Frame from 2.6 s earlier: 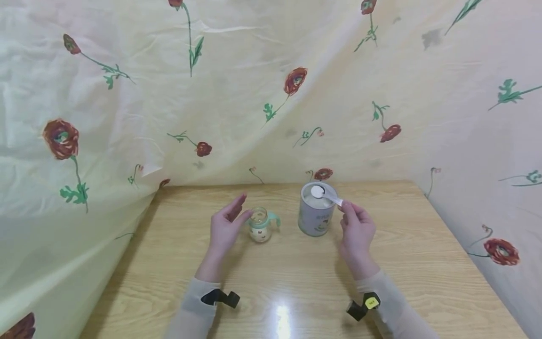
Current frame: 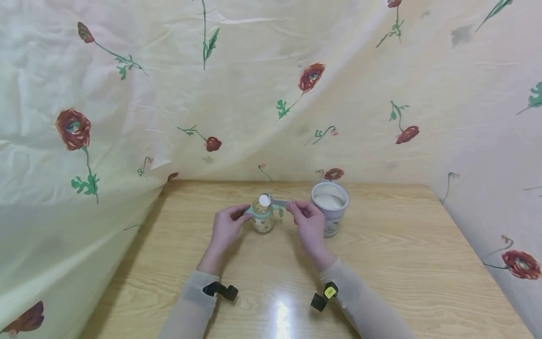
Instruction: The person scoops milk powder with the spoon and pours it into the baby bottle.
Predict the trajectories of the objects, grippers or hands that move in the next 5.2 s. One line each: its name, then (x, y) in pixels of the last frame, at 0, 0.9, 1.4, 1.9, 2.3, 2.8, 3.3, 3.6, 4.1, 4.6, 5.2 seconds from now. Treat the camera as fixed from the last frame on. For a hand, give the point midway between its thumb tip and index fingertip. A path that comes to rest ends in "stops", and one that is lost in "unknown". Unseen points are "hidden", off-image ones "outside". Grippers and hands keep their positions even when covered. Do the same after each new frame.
left hand: (261, 211) (267, 210) (267, 209) (272, 210) stops
right hand: (299, 203) (296, 208) (295, 210) (294, 212) (292, 214) stops

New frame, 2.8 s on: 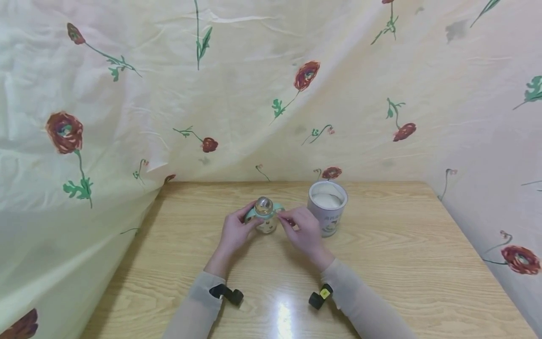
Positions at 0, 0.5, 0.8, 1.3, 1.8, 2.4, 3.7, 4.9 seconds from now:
metal measuring spoon: (271, 208) (271, 209) (270, 209) (270, 209) (270, 209) (271, 209) (294, 191) (337, 197)
left hand: (269, 210) (269, 210) (269, 210) (268, 210) (269, 210) (269, 210) (265, 204) (330, 187)
right hand: (288, 216) (288, 216) (288, 216) (287, 218) (288, 217) (288, 217) (319, 196) (350, 201)

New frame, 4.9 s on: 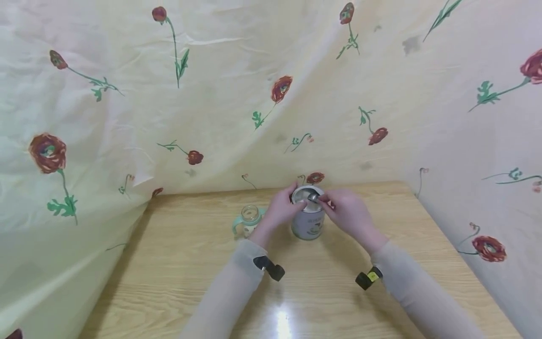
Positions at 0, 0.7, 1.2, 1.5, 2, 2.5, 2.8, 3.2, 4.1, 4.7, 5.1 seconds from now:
left hand: (311, 191) (315, 198) (315, 199) (314, 199) (313, 199) (314, 199) (313, 199) (314, 199) (312, 198) (296, 196) (278, 198)
right hand: (329, 202) (324, 204) (317, 208) (324, 199) (341, 201) (345, 204) (345, 205) (346, 205) (348, 201) (348, 199) (341, 199)

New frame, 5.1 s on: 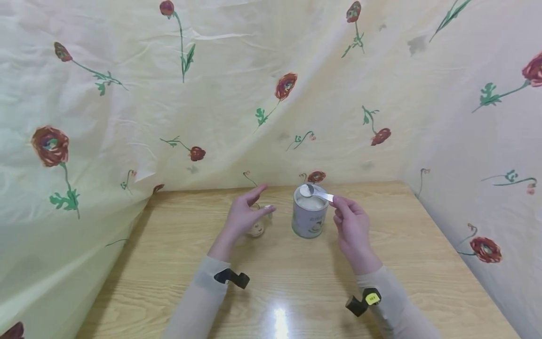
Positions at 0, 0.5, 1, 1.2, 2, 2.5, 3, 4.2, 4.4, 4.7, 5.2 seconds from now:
metal measuring spoon: (318, 194) (303, 195) (291, 199) (281, 202) (267, 206) (264, 206) (263, 207) (262, 211) stops
left hand: (280, 196) (259, 202) (248, 209) (247, 210) (250, 215) stops
right hand: (344, 198) (330, 201) (316, 205) (306, 208) (290, 207) (286, 207) (284, 208) (278, 216) (278, 217) (277, 218) (274, 219)

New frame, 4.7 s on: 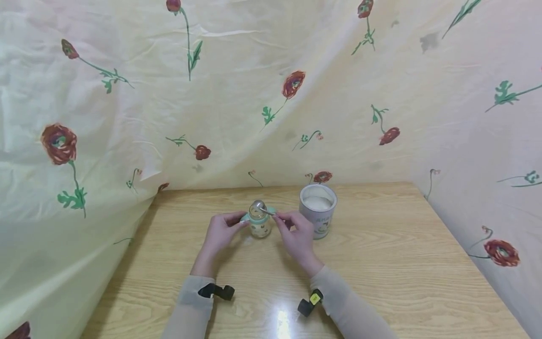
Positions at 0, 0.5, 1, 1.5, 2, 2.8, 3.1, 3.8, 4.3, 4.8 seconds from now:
metal measuring spoon: (268, 212) (266, 213) (265, 214) (265, 213) (267, 212) (268, 209) (275, 203) (321, 192) (324, 200) (325, 200)
left hand: (257, 217) (256, 218) (257, 218) (256, 218) (256, 217) (255, 216) (255, 213) (276, 204) (304, 208) (314, 203)
right hand: (284, 218) (281, 219) (281, 221) (280, 221) (283, 218) (286, 214) (295, 209) (342, 197) (343, 202) (340, 202)

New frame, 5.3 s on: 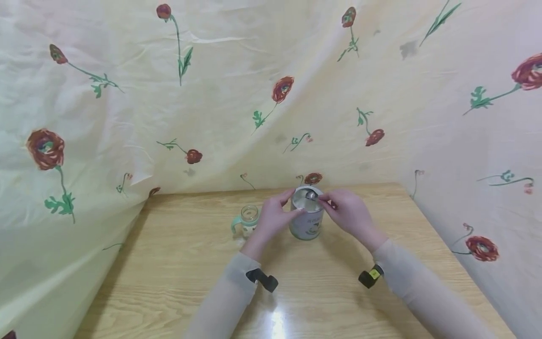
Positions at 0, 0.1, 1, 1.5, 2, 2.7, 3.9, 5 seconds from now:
right hand: (329, 201) (328, 202) (322, 208) (321, 207) (325, 201) (339, 200) (344, 203) (346, 204)

